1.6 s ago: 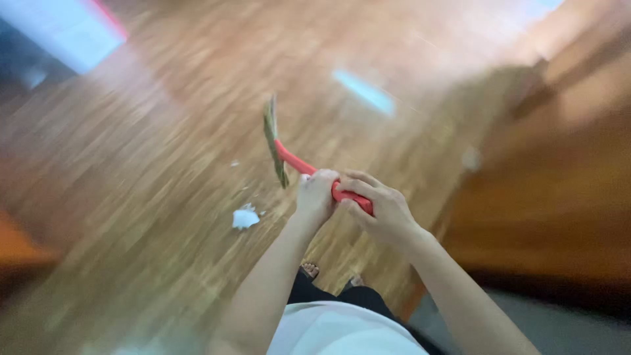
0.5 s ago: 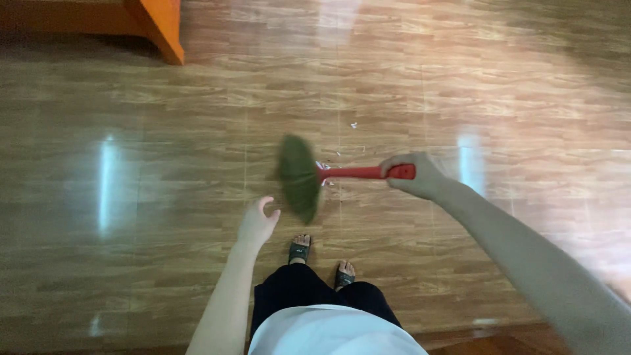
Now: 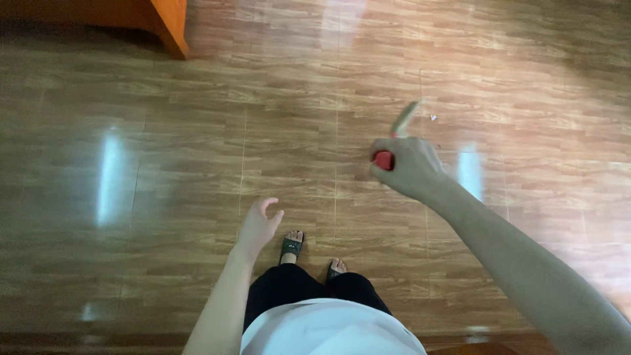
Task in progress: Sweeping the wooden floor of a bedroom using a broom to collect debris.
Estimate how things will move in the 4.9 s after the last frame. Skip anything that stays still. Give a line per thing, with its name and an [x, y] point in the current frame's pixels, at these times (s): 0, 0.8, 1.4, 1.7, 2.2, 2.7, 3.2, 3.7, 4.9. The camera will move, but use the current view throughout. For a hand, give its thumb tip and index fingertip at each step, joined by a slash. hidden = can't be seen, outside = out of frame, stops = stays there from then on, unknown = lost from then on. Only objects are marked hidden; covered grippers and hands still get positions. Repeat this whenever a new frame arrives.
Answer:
grass broom with red handle: [394, 138] [333, 242] [396, 245] [319, 335] [402, 285] [502, 253] [264, 320] [298, 182] [349, 82]
crumpled white paper debris: [390, 162] [436, 165] stops
left hand: [282, 213]/[274, 200] [297, 287]/[285, 270] [315, 286]/[303, 267] [316, 300]/[293, 274] [416, 274]/[412, 272] [469, 258]/[474, 249] [296, 281]/[288, 282] [316, 181]/[319, 181] [353, 99]/[360, 100]
right hand: [373, 169]/[376, 163] [391, 236]/[386, 222] [400, 280]/[398, 265] [366, 338]/[353, 322] [467, 326]/[454, 307] [514, 320]/[505, 307] [342, 322]/[329, 315] [329, 211]/[322, 202] [374, 86]/[368, 81]

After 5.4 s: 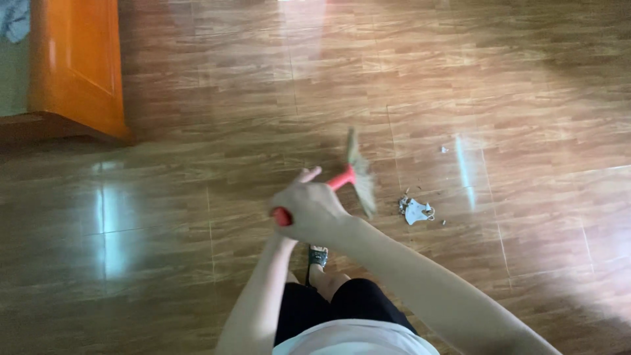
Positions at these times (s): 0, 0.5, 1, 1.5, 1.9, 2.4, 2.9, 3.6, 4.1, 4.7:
grass broom with red handle: [341, 179] [123, 176] [248, 108] [113, 65] [136, 70] [321, 13] outside outside outside outside
left hand: [316, 181]/[332, 183] [153, 173]/[178, 166] [268, 128]/[273, 128] [161, 93]/[163, 96] [156, 93]/[175, 94] [287, 36]/[297, 39] outside outside outside outside
right hand: [283, 221]/[278, 213] [162, 198]/[153, 190] [219, 130]/[222, 124] [70, 103]/[56, 95] [152, 96]/[148, 97] [268, 7]/[271, 2] outside outside outside outside

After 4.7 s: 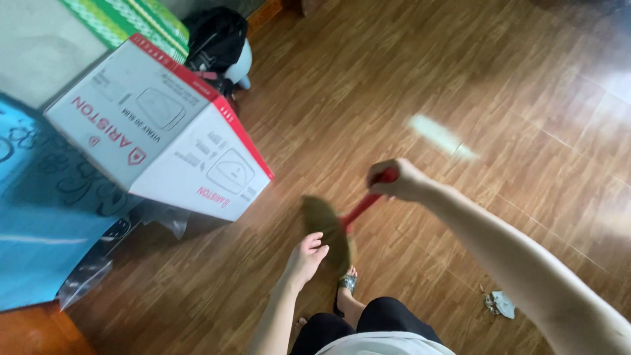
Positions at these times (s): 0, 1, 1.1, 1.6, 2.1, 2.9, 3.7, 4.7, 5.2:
grass broom with red handle: [352, 215] [277, 90] [284, 83] [339, 15] [235, 27] outside outside outside outside
left hand: [326, 247]/[319, 233] [302, 131]/[300, 126] [294, 124]/[292, 120] [297, 87]/[295, 82] [271, 29]/[264, 35] outside outside outside outside
right hand: [372, 191]/[370, 188] [309, 103]/[306, 99] [315, 94]/[310, 90] [306, 33]/[305, 30] [254, 0]/outside outside outside outside outside

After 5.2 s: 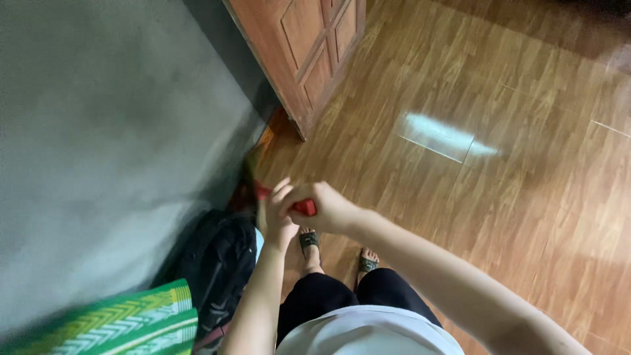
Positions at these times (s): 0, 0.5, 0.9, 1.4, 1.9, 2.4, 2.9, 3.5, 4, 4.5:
grass broom with red handle: [266, 193] [323, 152] [214, 162] [161, 82] [232, 69] [221, 86] [194, 123] [216, 124] [323, 116] [259, 163]
left hand: [301, 200]/[298, 191] [333, 176]/[332, 163] [241, 125]/[236, 112] [188, 112]/[175, 93] [216, 143]/[213, 135] [220, 164]/[217, 157] [225, 140]/[213, 130] [267, 135]/[269, 133] [331, 128]/[333, 124] [296, 169]/[293, 166]
right hand: [292, 221]/[282, 213] [280, 180]/[281, 172] [166, 139]/[147, 120] [141, 61]/[139, 56] [227, 76]/[236, 68] [207, 118]/[211, 119] [170, 149]/[176, 144] [239, 134]/[238, 128] [301, 120]/[297, 109] [284, 174]/[279, 168]

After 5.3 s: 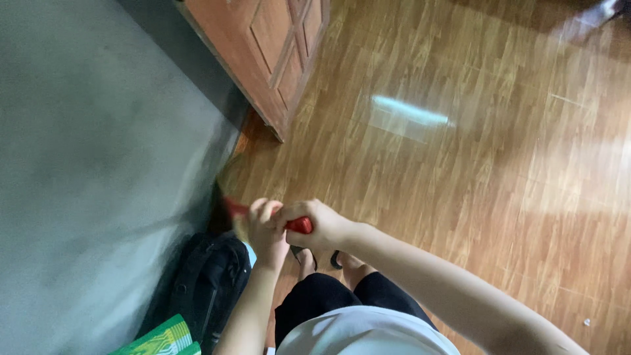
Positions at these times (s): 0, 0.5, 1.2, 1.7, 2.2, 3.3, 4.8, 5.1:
grass broom with red handle: [244, 210] [409, 182] [388, 92] [468, 42] outside outside outside outside
left hand: [295, 219]/[287, 213] [399, 203]/[404, 193] [399, 125]/[391, 125] [425, 45]/[430, 58] [401, 21]/[391, 27] outside outside outside
right hand: [290, 240]/[280, 228] [392, 225]/[394, 222] [427, 136]/[423, 123] [426, 65]/[426, 59] outside outside outside outside

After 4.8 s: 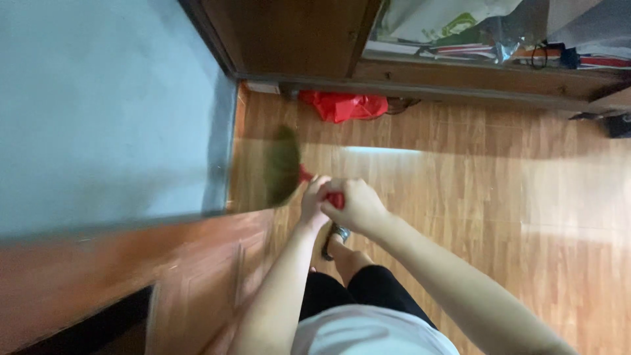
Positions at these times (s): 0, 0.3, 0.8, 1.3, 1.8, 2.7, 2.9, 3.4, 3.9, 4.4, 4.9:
grass broom with red handle: [304, 176] [342, 127] [257, 98] [330, 109] [269, 118] [349, 148] [376, 176] [550, 222] [516, 160] [555, 157] [630, 92]
left hand: [340, 190]/[334, 186] [331, 138]/[347, 128] [289, 135]/[283, 130] [334, 134]/[336, 117] [289, 159]/[289, 152] [359, 179]/[363, 164] [382, 205]/[387, 192] [509, 216]/[515, 225] [503, 195]/[501, 182] [552, 199]/[558, 192] [620, 149]/[624, 137]
right hand: [323, 208]/[322, 200] [322, 158]/[316, 148] [275, 143]/[267, 134] [301, 127]/[300, 116] [283, 163]/[276, 153] [390, 174]/[385, 158] [427, 206]/[421, 199] [555, 252]/[557, 244] [604, 222]/[602, 212] [619, 198]/[613, 190] outside

